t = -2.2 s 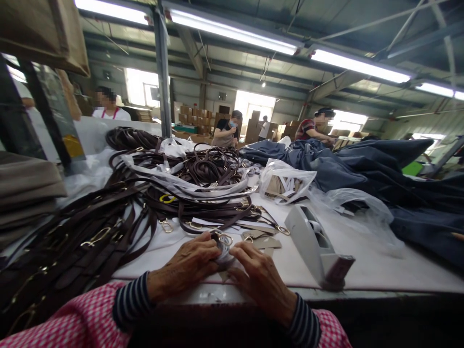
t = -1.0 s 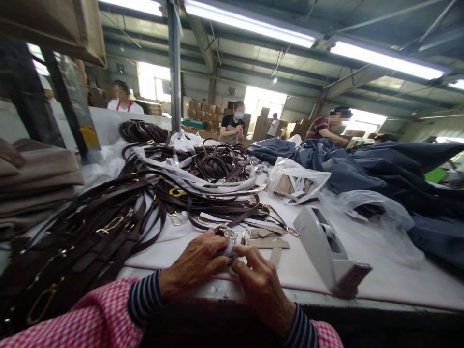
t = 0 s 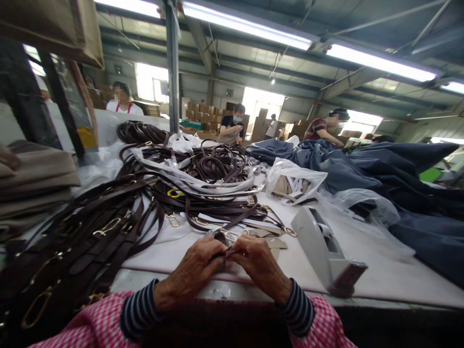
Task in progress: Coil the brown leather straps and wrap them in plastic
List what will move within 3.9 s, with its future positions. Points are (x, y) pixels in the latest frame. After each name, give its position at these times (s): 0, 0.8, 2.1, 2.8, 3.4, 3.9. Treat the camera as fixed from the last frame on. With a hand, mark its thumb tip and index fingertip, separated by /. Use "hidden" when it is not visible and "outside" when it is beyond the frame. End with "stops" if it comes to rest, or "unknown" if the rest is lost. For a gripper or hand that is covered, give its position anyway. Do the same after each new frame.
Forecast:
brown leather strap in plastic sleeve: (224, 246) (224, 238) (239, 234) (252, 216) (264, 224) (257, 222)
left hand: (223, 257)/(227, 262) (227, 252)/(227, 249) (246, 221)/(242, 227) (261, 217)/(255, 213) (265, 230)/(262, 225) (260, 225)/(255, 221)
right hand: (230, 257)/(231, 258) (229, 246)/(235, 252) (260, 237)/(245, 216) (370, 252)/(366, 262) (361, 255)/(365, 268) (361, 275)/(363, 296)

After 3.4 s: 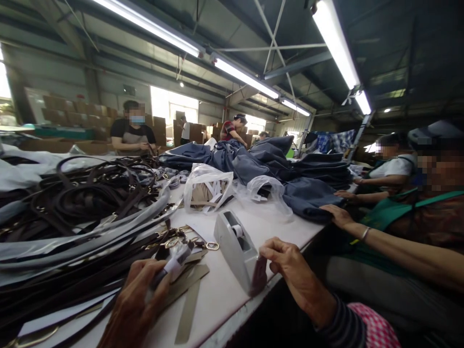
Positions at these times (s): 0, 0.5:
brown leather strap in plastic sleeve: (170, 266) (159, 268)
left hand: (169, 276)/(169, 267) (162, 273)/(160, 266)
right hand: (259, 249)/(265, 258) (264, 267)/(270, 283)

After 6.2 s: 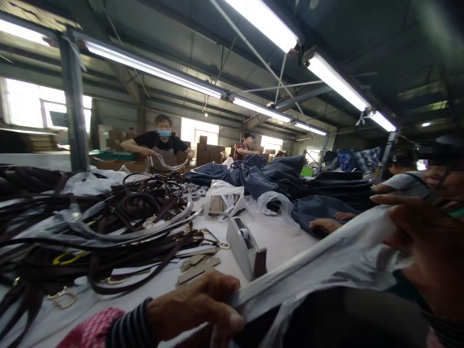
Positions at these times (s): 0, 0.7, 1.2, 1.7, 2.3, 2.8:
brown leather strap in plastic sleeve: (304, 266) (258, 286) (217, 318) (214, 303) (217, 287) (211, 262)
left hand: (249, 330)/(243, 328) (176, 306)/(165, 320) (213, 297)/(189, 317) (195, 303)/(184, 323) (198, 314)/(201, 336) (214, 264)/(224, 264)

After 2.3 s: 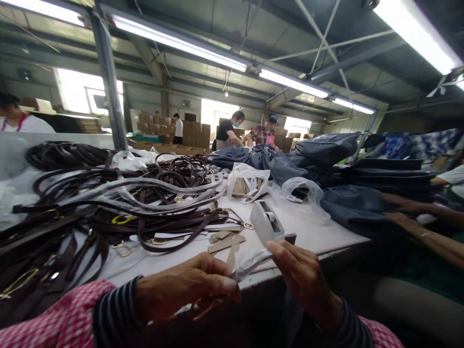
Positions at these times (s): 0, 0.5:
brown leather strap in plastic sleeve: (252, 263) (246, 239)
left hand: (237, 284)/(238, 302) (255, 242)/(263, 243)
right hand: (275, 254)/(263, 247) (247, 258)/(235, 264)

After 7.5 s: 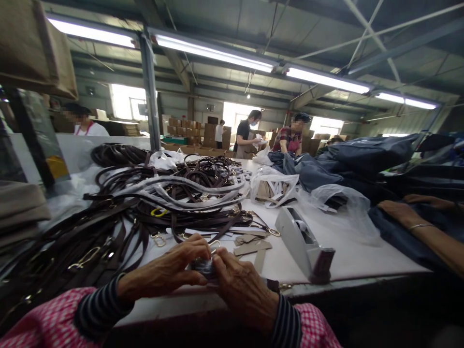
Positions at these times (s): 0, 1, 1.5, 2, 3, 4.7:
brown leather strap in plastic sleeve: (207, 267) (211, 265) (215, 265) (215, 260) (213, 248) hidden
small paper band strip: hidden hidden hidden (246, 239) (243, 236) (245, 265)
left hand: (208, 279)/(210, 268) (207, 270)/(206, 274) (215, 273)/(212, 273) unknown
right hand: (217, 278)/(211, 268) (220, 273)/(214, 260) (222, 269)/(216, 256) (258, 246)/(257, 250) (255, 242)/(254, 246) (234, 278)/(230, 273)

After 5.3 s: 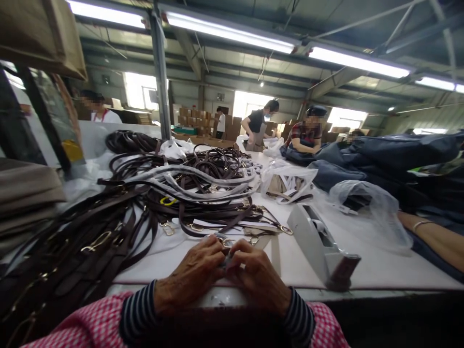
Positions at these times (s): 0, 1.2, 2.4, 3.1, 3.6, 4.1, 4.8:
brown leather strap in plastic sleeve: (225, 259) (219, 253) (216, 265) (217, 241) (221, 238) (228, 237) (240, 258)
small paper band strip: hidden hidden (227, 252) (222, 242) (226, 238) (230, 232) (251, 254)
left hand: (225, 268)/(227, 271) (226, 266)/(227, 262) (226, 255)/(225, 259) (224, 245)/(217, 237) (232, 243)/(218, 235) (234, 233)/(225, 229) (247, 258)/(242, 257)
right hand: (233, 266)/(225, 270) (229, 259)/(228, 261) (239, 260)/(228, 260) (355, 241)/(352, 251) (351, 246)/(353, 254) (359, 268)/(364, 283) (255, 260)/(259, 279)

